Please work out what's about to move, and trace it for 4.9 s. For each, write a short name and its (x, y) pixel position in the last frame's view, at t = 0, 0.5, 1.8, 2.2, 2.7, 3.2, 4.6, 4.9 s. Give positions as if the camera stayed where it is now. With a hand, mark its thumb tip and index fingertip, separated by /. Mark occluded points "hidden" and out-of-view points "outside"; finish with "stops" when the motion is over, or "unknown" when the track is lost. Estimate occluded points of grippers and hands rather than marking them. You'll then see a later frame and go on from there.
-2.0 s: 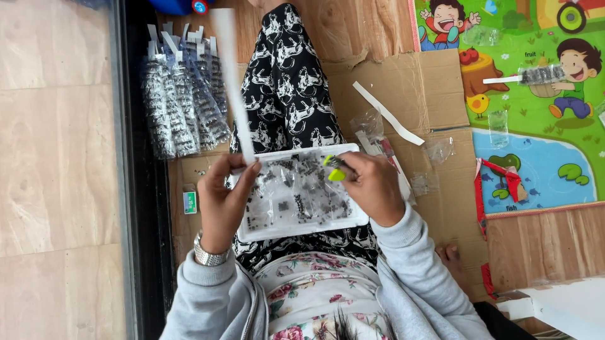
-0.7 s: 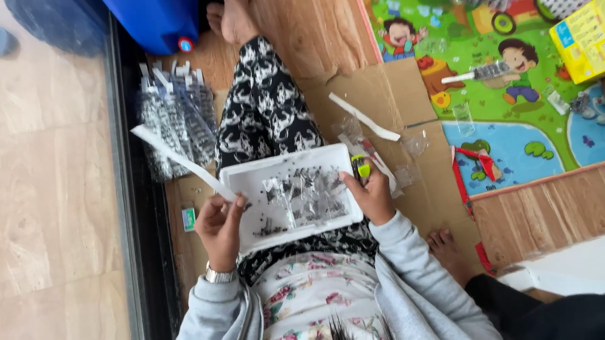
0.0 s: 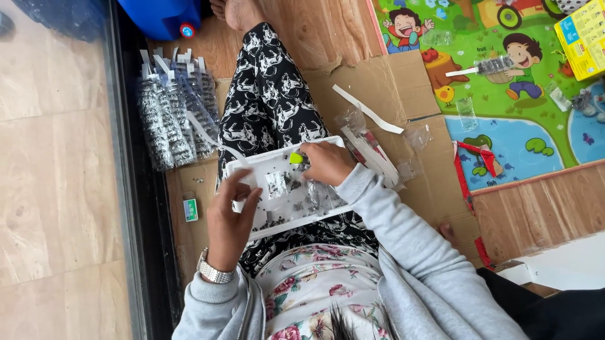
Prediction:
small lime-green stapler: (300, 159) (340, 151) (378, 141) (373, 162) (372, 157) (362, 150) (364, 147) (389, 143)
long white paper strip: (214, 143) (255, 141) hidden hidden (288, 121) (298, 107) (305, 94) (291, 127)
left hand: (259, 189)/(250, 171) (298, 172)/(294, 171) (315, 183)/(311, 182) (311, 179)/(311, 176) (293, 166)/(286, 134) (299, 174)/(287, 146) (304, 176)/(305, 171) (298, 170)/(299, 163)
right hand: (307, 174)/(303, 156) (315, 165)/(316, 163) (332, 149)/(343, 159) (327, 154)/(339, 163) (328, 172)/(339, 178) (314, 161)/(328, 162) (318, 158)/(333, 164) (344, 157)/(356, 166)

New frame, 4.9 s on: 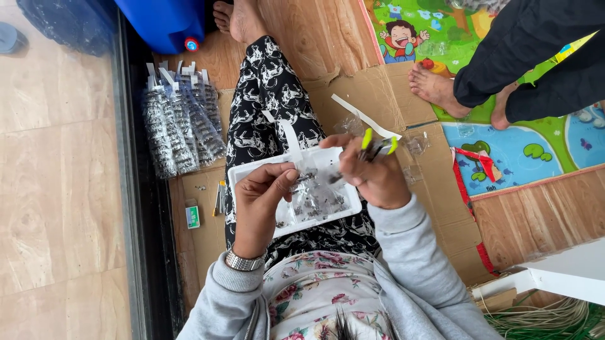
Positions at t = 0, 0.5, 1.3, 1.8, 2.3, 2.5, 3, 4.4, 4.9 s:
small lime-green stapler: (377, 147) (351, 159) (337, 166) (340, 159) (341, 159) (339, 160) (332, 166) (324, 182) (318, 190)
long white paper strip: (289, 135) (281, 113) (281, 126) (278, 113) (296, 117) (297, 118) (297, 135) (323, 105) (308, 113)
small clear packet of peppercorns: (303, 178) (299, 180) (296, 186) (298, 181) (298, 181) (301, 182) (304, 183) (300, 184) (297, 192)
left hand: (296, 174)/(297, 168) (299, 161)/(300, 168) (294, 164)/(294, 178) (308, 184)/(303, 167) (310, 180)/(299, 170) (308, 177)/(303, 175) (307, 181)/(303, 181) (312, 197)/(302, 176) (308, 199)/(305, 175)
right hand: (337, 160)/(348, 170) (309, 172)/(324, 182) (301, 173)/(312, 175) (305, 172)/(314, 168) (312, 168)/(319, 177) (311, 168)/(320, 177) (327, 174)/(322, 175) (310, 196)/(321, 192) (304, 203)/(320, 199)

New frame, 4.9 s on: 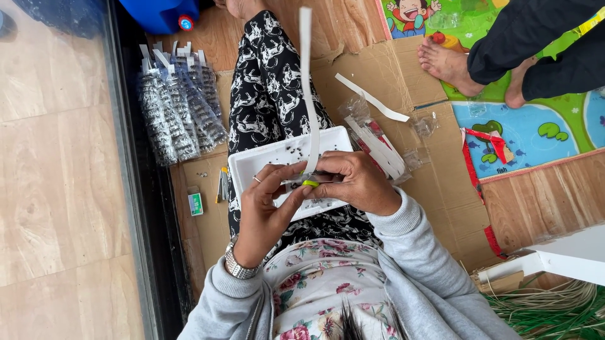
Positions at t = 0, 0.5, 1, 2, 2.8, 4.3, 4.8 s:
small lime-green stapler: (320, 179) (319, 187) (316, 192) (312, 205) (305, 198) (325, 166) (394, 147)
long white paper strip: (308, 94) (305, 103) (275, 115) (255, 103) (266, 115) (274, 104) (282, 136)
small clear packet of peppercorns: (297, 182) (300, 177) (294, 190) (292, 204) (292, 192) (300, 188) hidden
left hand: (309, 189)/(305, 163) (313, 171)/(310, 171) (308, 203)/(298, 182) (308, 219)/(299, 197) (293, 177)/(290, 186) (311, 186)/(306, 169) (291, 191)/(291, 182)
right hand: (305, 194)/(322, 190) (310, 201)/(315, 193) (307, 206)/(314, 196) (319, 211)/(311, 191) (308, 205)/(299, 182) (307, 181)/(314, 179) (396, 164)/(389, 149)

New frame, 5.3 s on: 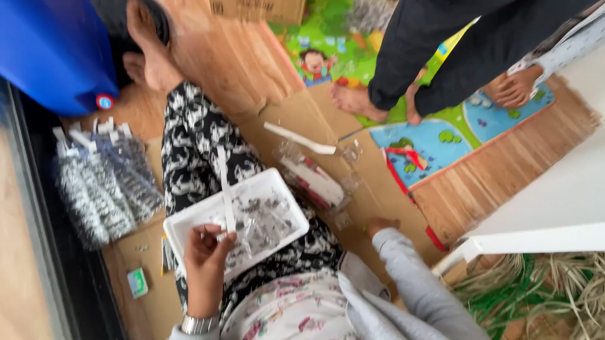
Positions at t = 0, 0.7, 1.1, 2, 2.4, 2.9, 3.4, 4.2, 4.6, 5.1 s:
small lime-green stapler: (302, 190) (272, 207) (222, 221) (262, 196) (257, 195) (271, 187) (272, 198) (268, 196) (276, 193) (276, 196)
long white paper strip: (226, 191) (189, 204) (162, 209) (193, 216) (194, 186) (226, 190) (236, 190) (195, 164) (203, 152) (205, 153)
left hand: (231, 239)/(220, 229) (200, 239)/(193, 231) (184, 250)/(183, 244) (216, 238)/(217, 242) (220, 231)/(222, 234) (229, 236)/(232, 236) (228, 237)/(229, 233) (230, 237)/(203, 209) (215, 230)/(215, 207) (236, 222)/(237, 218)
right hand: (373, 224)/(376, 229) (262, 228)/(266, 218) (224, 231)/(220, 220) (242, 221)/(240, 209) (237, 219)/(242, 217) (235, 202)/(246, 207) (231, 202)/(242, 208) (229, 216)/(244, 214) (232, 207)/(246, 208) (231, 208)/(247, 208)

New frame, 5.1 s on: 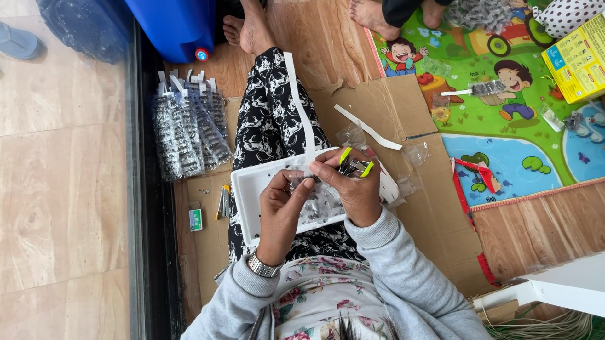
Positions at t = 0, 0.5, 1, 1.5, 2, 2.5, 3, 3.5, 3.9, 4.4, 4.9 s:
small lime-green stapler: (354, 164) (350, 162) (336, 175) (325, 189) (322, 189) (317, 210) (306, 246) (306, 217) (329, 175) (299, 184) (325, 177)
long white paper strip: (301, 110) (309, 109) (302, 138) (315, 132) (320, 96) (262, 130) (227, 159) (280, 148) (225, 112) (222, 123) (244, 128)
small clear packet of peppercorns: (302, 180) (303, 182) (302, 184) (299, 193) (298, 195) (293, 213) (281, 246) (262, 229) (247, 217) hidden hidden
left hand: (312, 179)/(313, 177) (309, 178)/(308, 180) (307, 182)/(305, 184) (312, 191)/(309, 188) (310, 193)/(307, 190) (312, 225)/(298, 209) (303, 266)/(290, 243) (304, 217)/(297, 211) (248, 187)/(244, 182) (249, 197)/(249, 179) (300, 190)/(294, 183)
right hand: (310, 166)/(325, 170) (314, 166)/(323, 170) (331, 190)/(326, 184) (317, 205)/(315, 194) (315, 203)/(317, 197) (320, 217)/(317, 210) (313, 253)/(302, 223) (303, 219)/(300, 212) (330, 188)/(321, 178) (299, 199)/(303, 192) (309, 194)/(330, 198)

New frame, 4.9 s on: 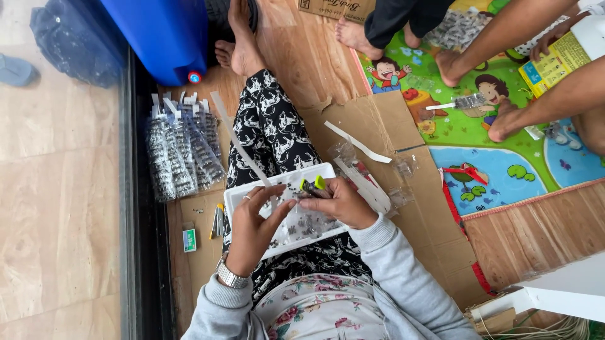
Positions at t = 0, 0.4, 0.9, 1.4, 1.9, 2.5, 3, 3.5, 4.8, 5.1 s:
small lime-green stapler: (315, 188) (344, 160) (350, 164) (341, 180) (351, 172) (353, 175) (351, 177) (336, 180) (313, 208) (292, 205)
long white paper strip: (236, 144) (270, 143) (275, 123) (261, 125) (315, 97) (308, 121) (313, 116) (305, 124) (328, 121) (305, 127)
small clear packet of peppercorns: (297, 194) (306, 188) (311, 185) (304, 195) (304, 194) (303, 190) (303, 191) (301, 193) (291, 208) hidden
left hand: (292, 201)/(286, 194) (293, 182)/(294, 187) (305, 189)/(308, 183) (295, 196)/(304, 164) (313, 209)/(269, 145) (310, 207)/(296, 161) (308, 196)/(295, 174) (307, 197)/(280, 171) (310, 212)/(303, 188) (282, 194)/(283, 189)
right hand: (300, 205)/(321, 207) (326, 177)/(323, 177) (323, 179)/(326, 183) (310, 186)/(314, 187) (318, 180)/(319, 184) (319, 182)/(320, 183) (318, 183)/(319, 186) (333, 197)/(332, 172) (300, 219)/(304, 211) (281, 216)/(283, 195)

